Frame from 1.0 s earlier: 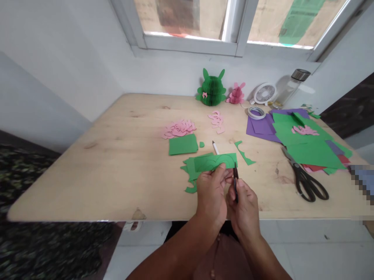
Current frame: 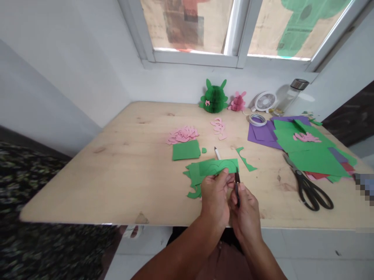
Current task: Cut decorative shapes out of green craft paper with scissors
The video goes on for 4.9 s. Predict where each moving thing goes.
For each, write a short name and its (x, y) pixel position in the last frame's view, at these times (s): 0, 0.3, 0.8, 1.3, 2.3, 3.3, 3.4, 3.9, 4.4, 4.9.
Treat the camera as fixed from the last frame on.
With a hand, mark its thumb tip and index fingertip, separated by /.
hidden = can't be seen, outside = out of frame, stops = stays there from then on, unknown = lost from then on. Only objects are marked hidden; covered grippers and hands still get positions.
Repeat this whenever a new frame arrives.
left hand: (232, 170)/(230, 171) (234, 171)/(232, 174) (235, 172)/(234, 175) (234, 171)/(234, 178) (236, 172)/(234, 177) (235, 172)/(231, 174) (235, 172)/(231, 173) (235, 172)/(231, 173) (234, 171)/(230, 175) (231, 168)/(227, 172)
right hand: (241, 183)/(237, 202) (241, 185)/(237, 204) (241, 185)/(237, 203) (241, 184)/(237, 204) (242, 185)/(237, 204) (239, 184)/(230, 192) (239, 185)/(230, 192) (240, 185)/(230, 191) (239, 186)/(231, 194) (237, 187)/(230, 197)

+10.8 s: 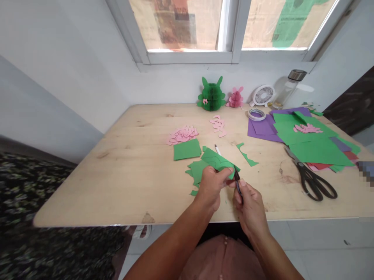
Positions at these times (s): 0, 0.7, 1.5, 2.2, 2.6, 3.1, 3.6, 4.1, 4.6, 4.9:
green paper strip with drawn outline: (220, 162) (219, 161) (219, 160) (220, 160) (219, 161) (214, 165) (216, 169) (221, 172) (219, 168) (220, 168)
small thread snips: (237, 182) (237, 182) (237, 182) (237, 184) (238, 183) (239, 187) (239, 186) (250, 176) (245, 183) (241, 183)
right hand: (241, 179)/(232, 187) (240, 180)/(232, 189) (240, 179)/(231, 187) (239, 180)/(231, 189) (242, 180)/(232, 187) (243, 184)/(232, 191) (243, 184)/(231, 190) (238, 178)/(239, 181) (250, 180)/(237, 185) (245, 181)/(241, 199)

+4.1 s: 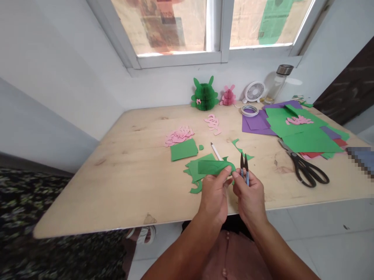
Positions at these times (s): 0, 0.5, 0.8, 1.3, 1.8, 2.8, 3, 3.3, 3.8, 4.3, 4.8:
small thread snips: (245, 169) (241, 176) (237, 176) (237, 175) (236, 176) (236, 176) (235, 176) (235, 175) (235, 174) (240, 174) (244, 172)
left hand: (233, 168)/(233, 170) (231, 166)/(230, 170) (232, 166)/(232, 168) (232, 166)/(232, 168) (232, 166)/(230, 169) (231, 165)/(229, 168) (231, 164)/(229, 167) (230, 163)/(229, 167) (230, 163)/(228, 167) (229, 164)/(227, 168) (228, 166)/(225, 172)
right hand: (234, 171)/(235, 174) (244, 173)/(233, 179) (240, 173)/(238, 191) (240, 173)/(239, 192) (239, 174)/(238, 192) (238, 174)/(238, 192) (237, 173)/(237, 190) (237, 173)/(233, 185) (237, 173)/(234, 186) (242, 171)/(234, 178) (240, 174)/(235, 177)

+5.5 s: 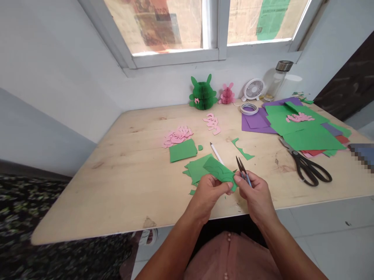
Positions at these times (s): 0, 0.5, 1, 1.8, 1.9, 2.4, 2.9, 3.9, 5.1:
green paper strip with drawn outline: (221, 173) (215, 170) (211, 167) (215, 164) (213, 163) (213, 160) (213, 158) stops
small thread snips: (244, 172) (240, 178) (235, 185) (242, 170) (238, 178) (232, 184) (232, 183) (231, 178) (232, 177)
left hand: (235, 183)/(235, 184) (224, 172)/(224, 169) (221, 167)/(221, 167) (221, 170)/(217, 175) (219, 168)/(215, 172) (220, 166)/(217, 169) (221, 164)/(217, 169) (222, 161)/(218, 168) (223, 162)/(220, 167)
right hand: (235, 176)/(235, 178) (241, 179)/(233, 182) (240, 186)/(231, 193) (239, 174)/(232, 177) (239, 178)/(230, 184) (236, 181)/(227, 191) (236, 181)/(227, 191) (234, 175)/(225, 182) (234, 176)/(228, 185)

